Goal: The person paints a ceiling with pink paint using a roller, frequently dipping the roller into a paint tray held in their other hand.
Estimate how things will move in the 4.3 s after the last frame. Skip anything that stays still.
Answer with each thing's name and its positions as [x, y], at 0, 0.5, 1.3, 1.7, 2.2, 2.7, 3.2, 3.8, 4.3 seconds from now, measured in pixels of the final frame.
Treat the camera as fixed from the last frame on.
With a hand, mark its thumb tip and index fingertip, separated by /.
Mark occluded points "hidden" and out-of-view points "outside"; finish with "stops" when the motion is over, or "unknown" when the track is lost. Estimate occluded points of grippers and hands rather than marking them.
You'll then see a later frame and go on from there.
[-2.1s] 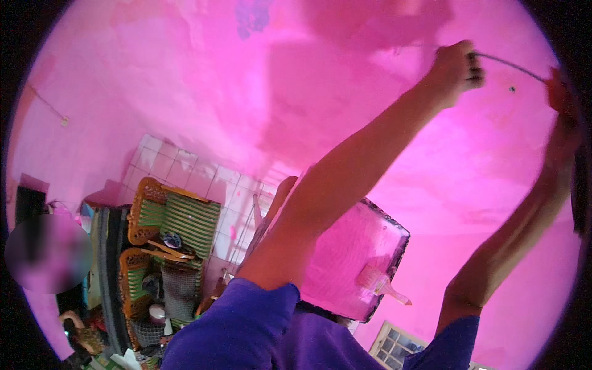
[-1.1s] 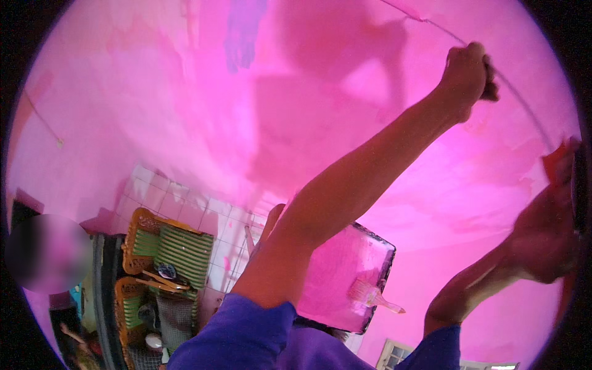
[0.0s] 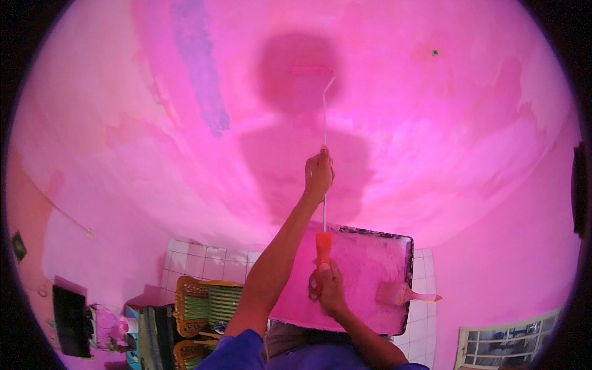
paint roller with orange handle: [325, 171] [319, 169] [331, 187] [341, 181] [342, 142] [349, 169] [364, 159] [368, 146] [358, 169]
left hand: [324, 145]/[328, 167] [319, 146]/[323, 165] [330, 162]/[332, 181] [342, 156]/[343, 175] [342, 111]/[343, 135] [348, 140]/[349, 160] [364, 129]/[364, 154] [365, 115]/[366, 138] [355, 143]/[356, 159]
right hand: [324, 264]/[314, 265] [318, 259]/[310, 265] [332, 270]/[324, 273] [342, 266]/[332, 270] [340, 237]/[330, 242] [349, 258]/[340, 264] [364, 256]/[354, 263] [370, 237]/[359, 245] [360, 255]/[350, 262]

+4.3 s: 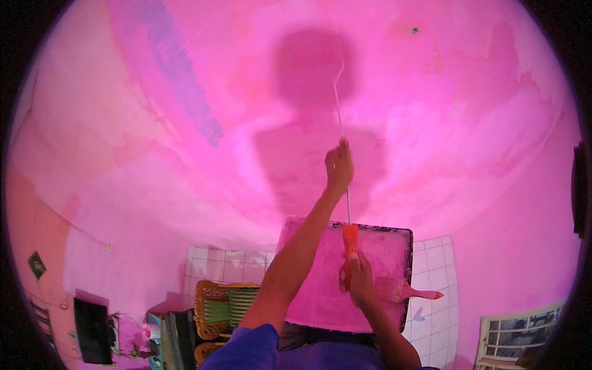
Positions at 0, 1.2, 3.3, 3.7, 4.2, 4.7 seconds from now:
paint roller with orange handle: [345, 165] [304, 162] [274, 192] [251, 168] [264, 192] [268, 197]
left hand: [342, 138]/[345, 154] [304, 138]/[307, 159] [274, 170]/[279, 187] [253, 145]/[257, 162] [271, 168]/[273, 185] [278, 162]/[278, 175]
right hand: [351, 253]/[343, 260] [312, 254]/[306, 261] [280, 273]/[277, 281] [253, 257]/[253, 262] [259, 270]/[256, 279] [259, 266]/[253, 275]

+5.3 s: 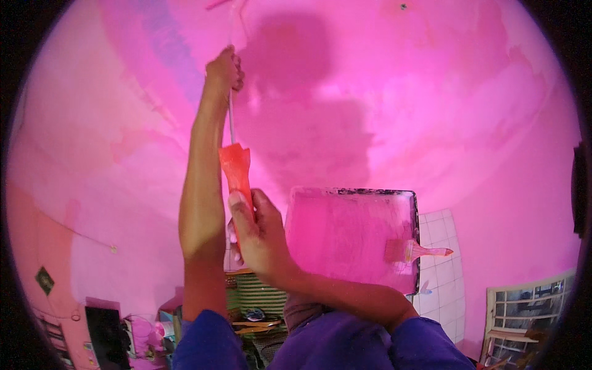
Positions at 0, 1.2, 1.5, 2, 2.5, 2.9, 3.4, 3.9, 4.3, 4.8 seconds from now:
paint roller with orange handle: [231, 116] [266, 96] [301, 109] [378, 181] [416, 184] [475, 161] [476, 156] [445, 144] [446, 131] [448, 133]
rectangular paint tray: [352, 240] [352, 240] [352, 240] [352, 240] [352, 240] [351, 242] [349, 240] [346, 243] [340, 248] [337, 249]
left hand: [238, 54]/[241, 66] [277, 50]/[275, 55] [286, 36]/[292, 50] [383, 179]/[385, 196] [243, 245]/[255, 244] [271, 268]/[277, 261] [275, 272]/[277, 264] [269, 273]/[268, 265] [263, 277]/[263, 271] [256, 277]/[257, 273]
right hand: [236, 196]/[234, 211] [264, 182]/[254, 204] [317, 206]/[312, 214] [399, 276]/[406, 255] [411, 274]/[416, 259] [459, 249]/[466, 230] [466, 206]/[468, 206] [442, 191]/[448, 191] [446, 175]/[450, 176] [450, 177]/[457, 178]

